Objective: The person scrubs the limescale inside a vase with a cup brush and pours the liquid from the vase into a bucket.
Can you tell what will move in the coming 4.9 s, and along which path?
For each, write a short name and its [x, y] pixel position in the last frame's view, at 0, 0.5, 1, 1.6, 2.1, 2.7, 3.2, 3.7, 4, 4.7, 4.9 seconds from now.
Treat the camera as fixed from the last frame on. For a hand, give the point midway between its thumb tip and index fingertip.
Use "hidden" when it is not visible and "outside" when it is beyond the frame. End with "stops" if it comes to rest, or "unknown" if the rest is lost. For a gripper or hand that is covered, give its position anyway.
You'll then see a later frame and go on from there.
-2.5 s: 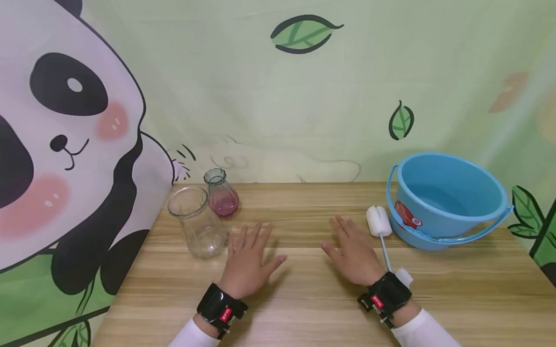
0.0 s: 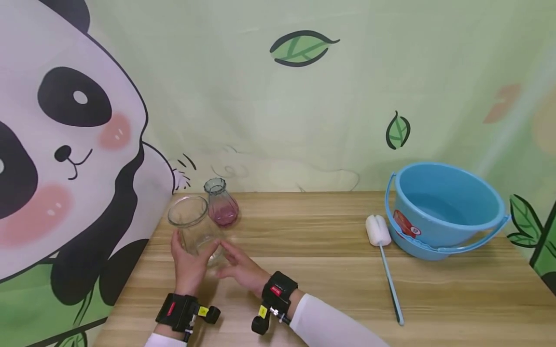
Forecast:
large clear glass vase: [198, 232] [198, 232] [204, 236] [231, 238] [256, 242] [287, 245] [307, 254] [319, 263] [322, 270] [323, 276] [323, 277]
right hand: [220, 249] [219, 249] [228, 249] [252, 248] [270, 249] [292, 249] [311, 257] [320, 266] [323, 272] [323, 277] [323, 277]

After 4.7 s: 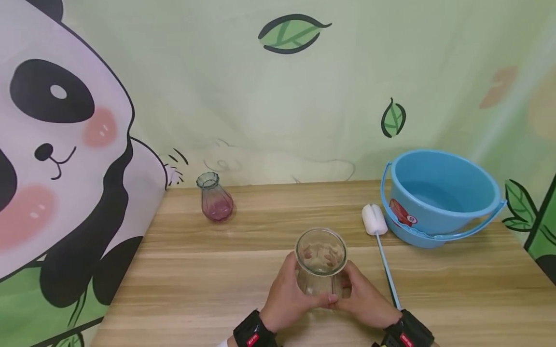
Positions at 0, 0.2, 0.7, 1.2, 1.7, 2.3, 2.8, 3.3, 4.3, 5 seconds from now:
right hand: [320, 269] [320, 270] [320, 269] [321, 270] [321, 269] [323, 270] [344, 258] [365, 250] [373, 273] [376, 252]

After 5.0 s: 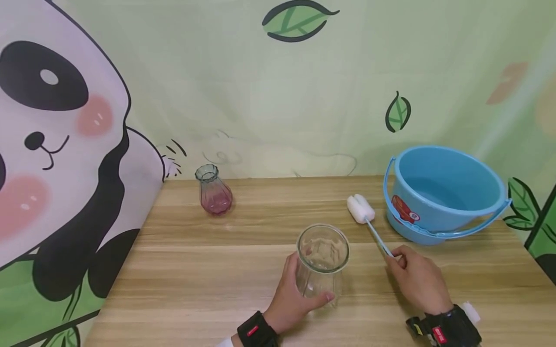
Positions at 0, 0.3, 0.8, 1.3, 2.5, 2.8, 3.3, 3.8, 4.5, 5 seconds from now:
white sponge cup brush with blue handle: [380, 239] [378, 237] [380, 234] [373, 227] [378, 222] [390, 212] [398, 207] [353, 229] [329, 241] [322, 252]
right hand: [377, 249] [378, 242] [381, 234] [374, 222] [411, 209] [440, 201] [484, 188] [395, 192] [345, 205] [323, 217]

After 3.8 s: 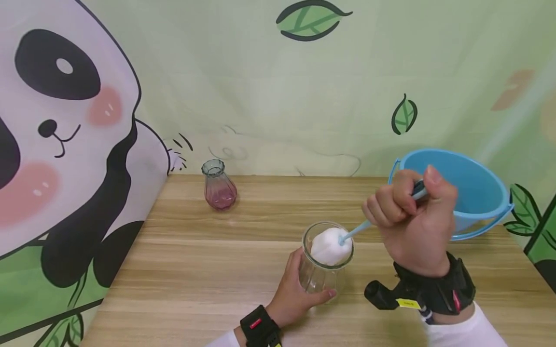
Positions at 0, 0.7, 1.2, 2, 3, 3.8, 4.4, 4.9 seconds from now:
white sponge cup brush with blue handle: [367, 224] [342, 237] [331, 249] [329, 254] [331, 255] [333, 250] [327, 251] [331, 254]
right hand: [406, 190] [354, 203] [331, 214] [324, 220] [325, 218] [322, 220] [326, 215] [324, 217]

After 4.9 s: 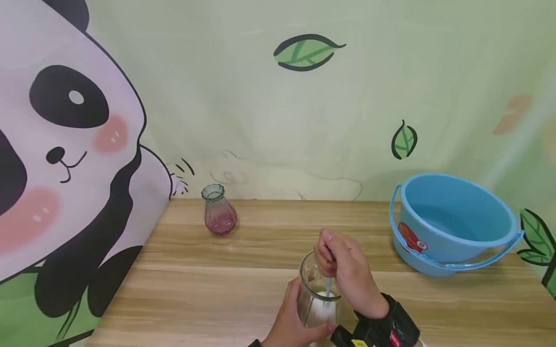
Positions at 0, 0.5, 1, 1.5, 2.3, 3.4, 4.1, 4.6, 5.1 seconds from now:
right hand: [321, 240] [321, 240] [320, 241] [321, 238] [319, 239] [318, 241] [320, 239] [314, 243] [310, 245]

